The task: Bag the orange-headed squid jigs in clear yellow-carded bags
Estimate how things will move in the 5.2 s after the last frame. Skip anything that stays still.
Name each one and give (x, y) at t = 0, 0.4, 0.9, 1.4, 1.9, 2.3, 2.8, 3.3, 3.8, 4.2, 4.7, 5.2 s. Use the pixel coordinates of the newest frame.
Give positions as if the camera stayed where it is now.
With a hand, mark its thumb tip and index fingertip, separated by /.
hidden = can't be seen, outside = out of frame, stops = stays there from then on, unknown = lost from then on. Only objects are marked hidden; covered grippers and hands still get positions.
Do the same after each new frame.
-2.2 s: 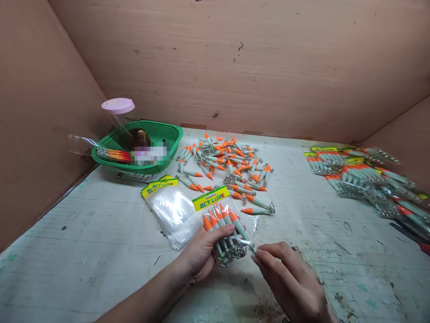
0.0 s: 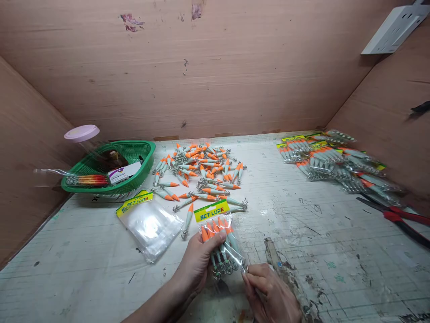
clear yellow-carded bag of squid jigs: (218, 239) (218, 240) (216, 238) (216, 241) (219, 244) (218, 239) (217, 237) (213, 244) (208, 240) (208, 241) (207, 244) (205, 252)
orange-headed squid jig: (233, 242) (232, 245) (231, 243) (232, 245) (233, 247) (231, 240) (231, 241) (226, 245) (221, 240) (222, 242) (221, 245) (219, 253)
left hand: (229, 233)/(226, 232) (228, 232)/(224, 233) (228, 232)/(221, 230) (229, 233)/(222, 230) (230, 235)/(223, 231) (229, 230)/(222, 226) (226, 280)/(227, 240) (218, 278)/(213, 243) (204, 275)/(199, 248) (205, 278)/(194, 255) (191, 291)/(193, 259) (189, 298)/(201, 303)
right hand: (250, 281)/(244, 283) (249, 282)/(242, 290) (247, 276)/(245, 287) (247, 279)/(244, 283) (249, 285)/(242, 293) (250, 276)/(246, 283) (249, 275)/(240, 269) (236, 277)/(229, 279) (223, 279)/(217, 284) (207, 290)/(208, 302) unknown

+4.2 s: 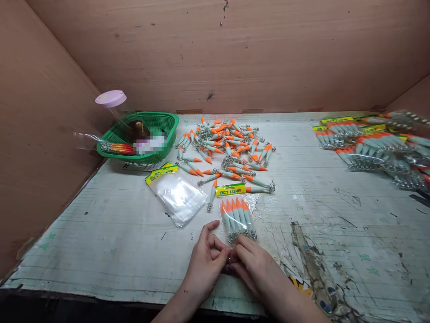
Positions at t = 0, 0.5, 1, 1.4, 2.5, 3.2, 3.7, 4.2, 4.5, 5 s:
clear yellow-carded bag of squid jigs: (236, 215) (234, 218) (236, 225) (235, 226) (310, 181) (363, 121) (363, 121) (363, 121) (363, 121) hidden
clear yellow-carded bag: (175, 194) (175, 194) (175, 194) (175, 194) hidden (140, 188) (210, 189) (179, 180) (190, 186) (191, 178)
orange-headed squid jig: (248, 218) (247, 221) (248, 228) (246, 228) hidden hidden hidden hidden hidden hidden
orange-headed squid jig: (259, 189) (259, 189) (259, 189) (259, 189) (259, 189) (259, 189) (259, 189) (255, 190) (241, 196) (234, 198)
orange-headed squid jig: (259, 182) (259, 182) (259, 182) (259, 182) (259, 182) (259, 182) (259, 182) (258, 182) (254, 187) (266, 195)
left hand: (233, 247)/(218, 226) (218, 255)/(220, 230) (218, 261)/(230, 267) (221, 251)/(224, 259) unknown

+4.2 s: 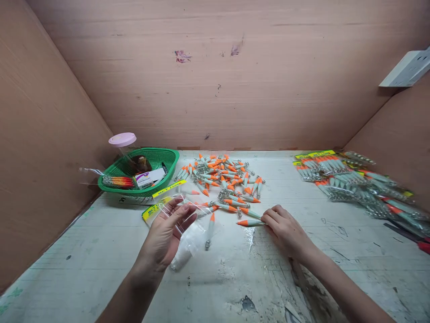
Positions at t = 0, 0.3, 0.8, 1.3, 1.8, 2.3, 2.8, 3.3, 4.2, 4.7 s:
clear yellow-carded bag: (179, 214) (188, 220) (189, 212) (196, 221) (208, 220) (203, 228) (211, 229) (212, 234) (202, 227) (205, 224)
orange-headed squid jig: (251, 223) (239, 230) (232, 232) (217, 242) (209, 231) (197, 233) (207, 237) (211, 237) (198, 230) (200, 229)
orange-headed squid jig: (253, 214) (250, 220) (261, 229) (261, 229) (261, 229) (261, 229) (261, 229) (261, 229) (269, 226) (222, 265)
left hand: (188, 206)/(180, 200) (195, 214)/(190, 208) (195, 214)/(191, 211) (201, 216)/(197, 217) (206, 220)/(218, 212) (204, 225)/(219, 213) (205, 224)/(222, 215) (213, 229)/(222, 223) (199, 218)/(207, 209) (201, 216)/(209, 210)
right hand: (266, 219)/(262, 226) (256, 243)/(249, 240) (248, 247)/(241, 248) (231, 271)/(221, 265) (226, 260)/(215, 251) (221, 263)/(206, 253) (240, 253)/(239, 255) (231, 257)/(234, 266) (281, 247)/(269, 242) (245, 295)/(228, 290)

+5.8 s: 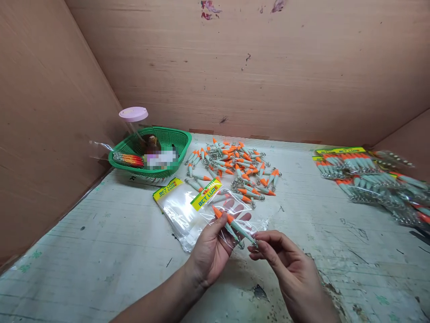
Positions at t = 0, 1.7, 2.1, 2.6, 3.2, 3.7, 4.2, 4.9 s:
clear yellow-carded bag: (224, 216) (210, 210) (215, 209) (208, 211) (188, 199) (192, 201) (192, 199) (211, 210)
orange-headed squid jig: (227, 226) (205, 211) (210, 215) (206, 219) (184, 202) (187, 204) (187, 203) (206, 216)
orange-headed squid jig: (241, 230) (210, 210) (216, 212) (211, 213) (188, 197) (191, 199) (192, 199) (213, 213)
orange-headed squid jig: hidden hidden (226, 213) (216, 210) (192, 193) (195, 196) (196, 195) (218, 210)
orange-headed squid jig: (245, 199) (245, 199) (245, 199) (245, 199) (238, 202) (248, 226) (248, 242) (243, 233)
left hand: (226, 211)/(230, 200) (209, 198)/(215, 193) (216, 203)/(222, 195) (213, 202)/(216, 195) (188, 189)/(189, 180) (191, 190)/(193, 181) (193, 191)/(194, 182) (218, 203)/(219, 194)

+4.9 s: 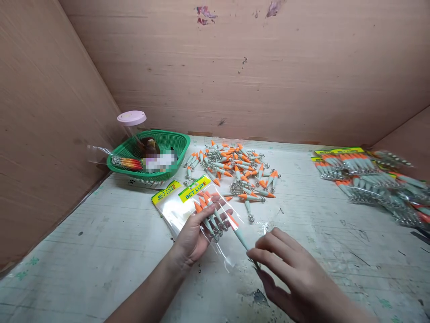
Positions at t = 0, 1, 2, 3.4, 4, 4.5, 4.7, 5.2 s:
clear yellow-carded bag: (209, 214) (200, 208) (211, 215) (219, 223) (231, 230) (239, 242) (240, 237) (237, 240)
orange-headed squid jig: (204, 220) (195, 214) (207, 222) (212, 229) (224, 239) (225, 242) (226, 243) (227, 245)
orange-headed squid jig: (210, 216) (200, 209) (213, 218) (218, 227) (230, 236) (231, 240) (231, 241) (232, 243)
orange-headed squid jig: (216, 213) (204, 204) (216, 213) (224, 224) (234, 234) (236, 238) (236, 239) (237, 242)
orange-headed squid jig: (241, 237) (208, 200) (220, 207) (229, 220) (240, 231) (241, 236) (242, 238) (243, 242)
orange-headed squid jig: (248, 208) (248, 208) (243, 241) (241, 227) (247, 229) (252, 242) stops
left hand: (216, 206)/(216, 197) (203, 199)/(206, 192) (216, 208)/(219, 201) (228, 217)/(232, 209) (242, 228)/(243, 224) (241, 280)/(256, 249) (240, 278)/(243, 240) (236, 278)/(217, 252)
right hand: (264, 264)/(248, 261) (253, 222)/(248, 218) (273, 277)/(256, 269) (267, 259)/(255, 257) (266, 261)/(257, 261) (264, 273)/(257, 279) (268, 278)/(260, 282) (237, 297)/(233, 303)

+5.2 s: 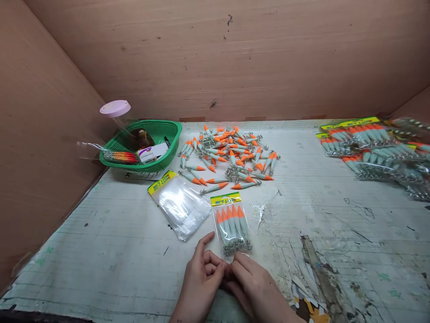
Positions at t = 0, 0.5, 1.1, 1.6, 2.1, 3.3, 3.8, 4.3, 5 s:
clear yellow-carded bag: (231, 224) (229, 225) (230, 226) (229, 226) (235, 241) (309, 191) (361, 135) stops
clear yellow-carded bag: (178, 205) (178, 205) (178, 205) (178, 205) (178, 205) (178, 205) (194, 209) (222, 217) (185, 202)
orange-headed squid jig: (222, 229) (220, 230) (220, 231) (219, 230) (224, 243) hidden hidden hidden hidden
orange-headed squid jig: (227, 227) (225, 228) (226, 228) (224, 229) (229, 242) hidden hidden hidden hidden
orange-headed squid jig: (232, 226) (230, 227) (230, 227) (229, 228) (236, 242) hidden hidden hidden hidden
orange-headed squid jig: (237, 225) (235, 226) (236, 226) (235, 227) (241, 241) hidden hidden hidden hidden
orange-headed squid jig: (243, 224) (241, 225) (242, 226) (240, 228) (247, 241) hidden hidden hidden hidden
left hand: (228, 259)/(213, 235) (227, 259)/(213, 238) (227, 262)/(214, 240) (222, 271)/(228, 275) (219, 269)/(222, 278) unknown
right hand: (232, 275)/(227, 280) (306, 254)/(305, 261) (312, 244)/(307, 247) (257, 280)/(241, 273) (260, 268)/(258, 276) (352, 193)/(340, 192) (328, 187)/(335, 176) (251, 244)/(249, 242) (249, 186)/(244, 189)

